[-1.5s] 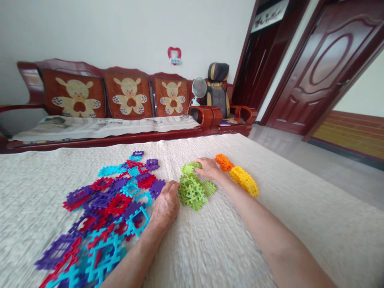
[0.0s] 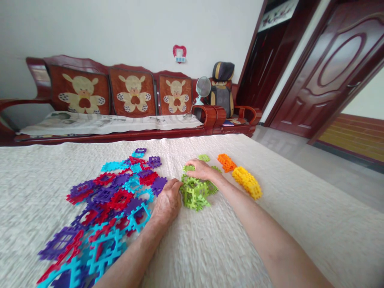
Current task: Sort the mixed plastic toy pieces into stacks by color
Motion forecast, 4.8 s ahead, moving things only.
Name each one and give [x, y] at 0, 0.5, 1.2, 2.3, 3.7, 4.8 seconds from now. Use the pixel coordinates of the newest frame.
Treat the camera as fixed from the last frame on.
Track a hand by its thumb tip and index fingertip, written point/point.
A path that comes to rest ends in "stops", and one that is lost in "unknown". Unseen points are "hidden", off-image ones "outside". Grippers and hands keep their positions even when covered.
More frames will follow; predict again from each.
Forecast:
green square toy piece: [190, 168] [200, 160] [210, 149] [205, 157] hidden hidden
green square toy piece: hidden [196, 168] [215, 171] [215, 172] [203, 157] [205, 158]
right hand: [189, 173]/[185, 167] [199, 163]/[195, 159] [208, 155]/[204, 146] [213, 168]/[211, 163] [205, 162]/[201, 155] [213, 192]/[207, 179]

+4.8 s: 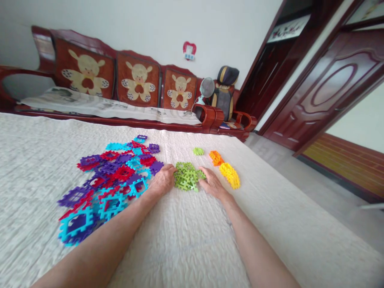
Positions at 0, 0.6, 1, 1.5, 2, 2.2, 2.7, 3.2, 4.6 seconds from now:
green square toy piece: [201, 174] [206, 169] [208, 175] [208, 174] [203, 156] [200, 147] stops
green square toy piece: hidden hidden hidden hidden hidden hidden hidden [189, 165] [201, 164]
right hand: [202, 179]/[198, 168] [209, 171]/[208, 168] [211, 182]/[205, 168] [206, 178]/[203, 168] [200, 159]/[202, 152] [198, 149]/[200, 145] [197, 148]/[200, 144] [191, 167]/[190, 164] [202, 170]/[198, 160]

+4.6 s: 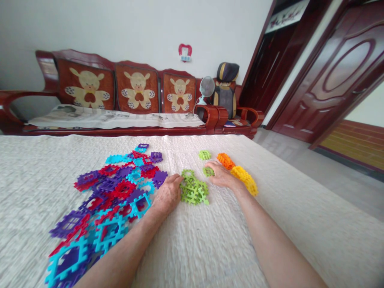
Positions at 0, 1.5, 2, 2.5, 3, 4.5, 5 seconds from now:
green square toy piece: [208, 171] [204, 153] [204, 154] [204, 154] [204, 154] hidden hidden
green square toy piece: [188, 174] [188, 174] [186, 173] [201, 162] [203, 169] [207, 157] [206, 156]
right hand: [210, 177]/[204, 166] [203, 152]/[207, 147] [192, 172]/[192, 174] [206, 165]/[204, 163] [200, 172]/[204, 164] [211, 163]/[213, 154] [218, 182]/[213, 174]

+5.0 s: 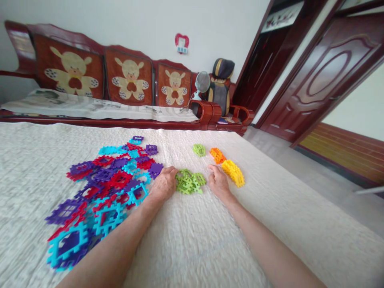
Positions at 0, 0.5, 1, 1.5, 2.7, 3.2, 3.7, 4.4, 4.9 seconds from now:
green square toy piece: [200, 179] [199, 176] [209, 174] [206, 175] [201, 150] stops
green triangular toy piece: hidden hidden [214, 188] hidden [213, 190] [213, 190] [213, 190] [202, 162] [199, 178]
right hand: [211, 174]/[206, 167] [196, 181]/[197, 171] [211, 171]/[206, 166] [204, 179]/[206, 173] [200, 155]/[205, 145] [202, 153]/[205, 144] [216, 193]/[206, 181] [202, 166]/[199, 157] [202, 180]/[197, 175]

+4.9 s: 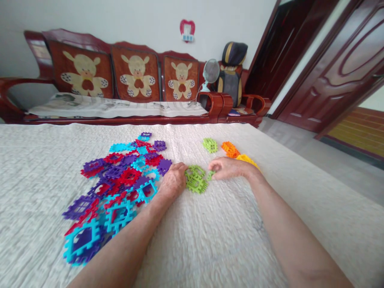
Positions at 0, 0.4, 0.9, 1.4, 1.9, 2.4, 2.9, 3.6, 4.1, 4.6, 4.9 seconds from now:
green square toy piece: [195, 174] [197, 171] [213, 146] [211, 147] [211, 146] [211, 146] [211, 146] [211, 146] [211, 146] hidden hidden
green square toy piece: hidden hidden [191, 171] [191, 171] [191, 171] [190, 171] [191, 172] [193, 170] [198, 166] [217, 143] [216, 148]
left hand: [182, 174]/[189, 170] [183, 173]/[190, 170] [182, 173]/[189, 169] [183, 173]/[189, 170] [182, 173]/[188, 167] [178, 171]/[186, 164] [179, 171]/[186, 162] [182, 172]/[186, 160] [190, 175]/[187, 160] stops
right hand: [213, 176]/[208, 171] [196, 174]/[195, 165] [214, 154]/[213, 140] [217, 155]/[209, 140] [211, 156]/[204, 148] [199, 176]/[185, 169] [198, 176]/[182, 169] [198, 177]/[184, 170] [199, 176]/[193, 165] [213, 146]/[218, 135] [213, 151]/[217, 142]

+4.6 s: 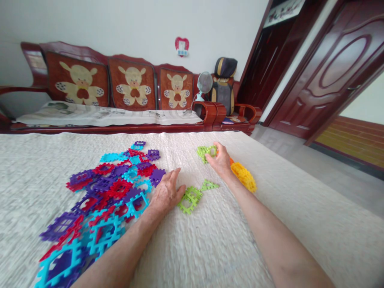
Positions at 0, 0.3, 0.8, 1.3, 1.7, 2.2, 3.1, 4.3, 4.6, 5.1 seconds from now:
green square toy piece: [211, 152] [209, 156] [208, 156] [205, 159] [205, 159] hidden hidden hidden hidden hidden
green square toy piece: [187, 204] [187, 204] [187, 204] [187, 204] [187, 204] [207, 157] [206, 156] [210, 159] stops
left hand: [182, 185]/[180, 169] [182, 185]/[180, 169] [181, 185]/[180, 170] [171, 181]/[178, 169] [169, 180]/[175, 169] [170, 180]/[177, 170] [172, 181]/[179, 172] [173, 184]/[181, 182] stops
right hand: [207, 154]/[211, 143] [207, 160]/[210, 150] [206, 159]/[209, 150] [202, 198]/[185, 192] [197, 209]/[181, 202] [204, 164]/[208, 153] [202, 161]/[209, 151] [199, 190]/[191, 187] [193, 192]/[191, 189] [194, 203]/[191, 196]

